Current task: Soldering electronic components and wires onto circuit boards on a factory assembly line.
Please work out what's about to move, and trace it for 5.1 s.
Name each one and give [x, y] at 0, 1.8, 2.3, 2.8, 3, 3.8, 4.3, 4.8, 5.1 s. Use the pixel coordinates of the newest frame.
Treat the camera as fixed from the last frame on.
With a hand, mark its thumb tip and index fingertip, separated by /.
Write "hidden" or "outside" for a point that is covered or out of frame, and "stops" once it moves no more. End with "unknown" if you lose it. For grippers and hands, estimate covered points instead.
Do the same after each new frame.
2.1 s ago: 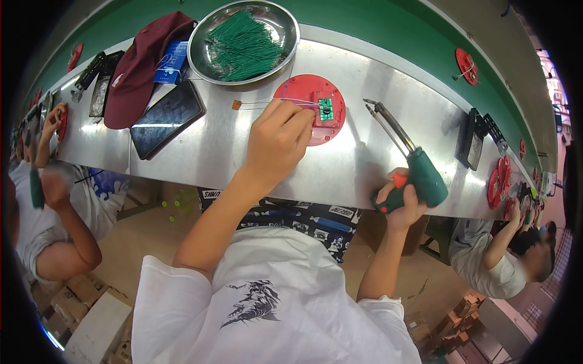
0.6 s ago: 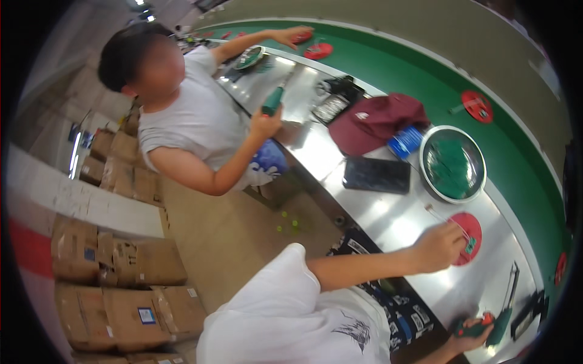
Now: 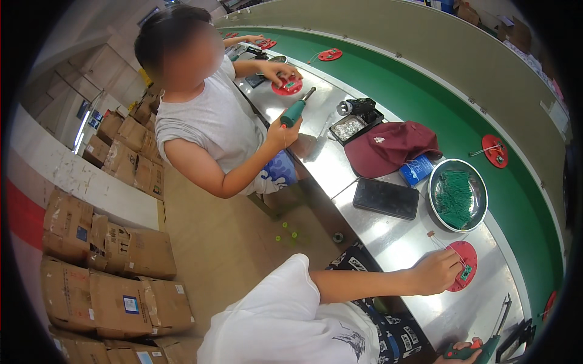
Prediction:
green soldering gun: [487, 349] outside outside outside outside stops
red disc with circuit board: [458, 266] [522, 269] [547, 281] stops
red disc with circuit board: [495, 151] [495, 151] [521, 190] [531, 246] [472, 276] [440, 262] stops
left hand: [449, 279]/[456, 270] [496, 259]/[493, 258] [520, 188]/[518, 185] [528, 232]/[523, 231] [476, 267]/[478, 260] [459, 181]/[458, 177] [459, 174]/[460, 170] [461, 172]/[460, 166] [463, 171]/[461, 167]
right hand: [482, 348]/[477, 338] outside/[473, 354] [472, 363]/[472, 351] [476, 363]/[477, 351] stops

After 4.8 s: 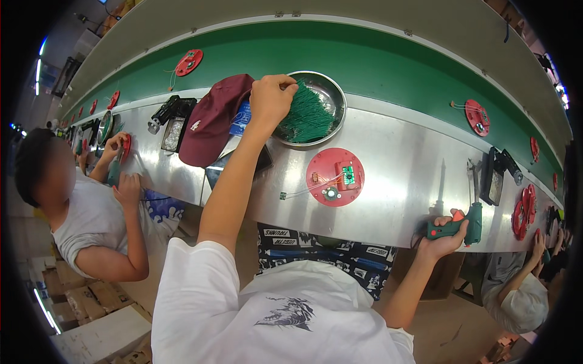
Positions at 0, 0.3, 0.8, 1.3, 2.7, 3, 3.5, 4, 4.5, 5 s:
green soldering gun: [473, 223] [473, 224] [453, 225] [406, 233] [411, 223] [424, 222] [429, 218] [428, 221] [408, 230] [409, 226]
left hand: [294, 85]/[290, 81] [295, 83]/[292, 80] [324, 158]/[327, 152] [335, 183]/[338, 180] unknown
right hand: [468, 222]/[456, 211] [468, 222]/[455, 212] [441, 231]/[436, 214] [393, 244]/[395, 226] [396, 237]/[398, 217] [410, 236]/[410, 212] [419, 230]/[411, 213] [417, 233]/[412, 213] [393, 241]/[394, 225] [395, 239]/[395, 222]

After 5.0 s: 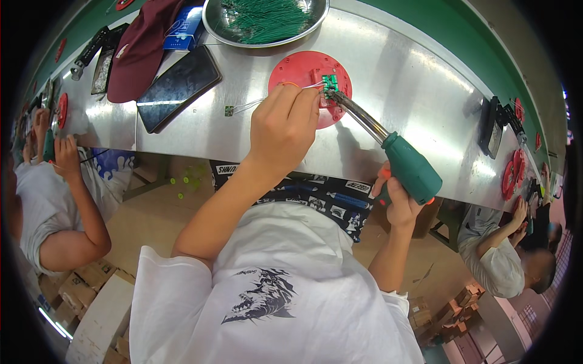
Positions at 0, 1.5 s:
green soldering gun: [408, 165] [462, 161]
left hand: [314, 101]/[314, 94] [343, 108]/[339, 69]
right hand: [389, 179]/[390, 157] [459, 158]/[444, 145]

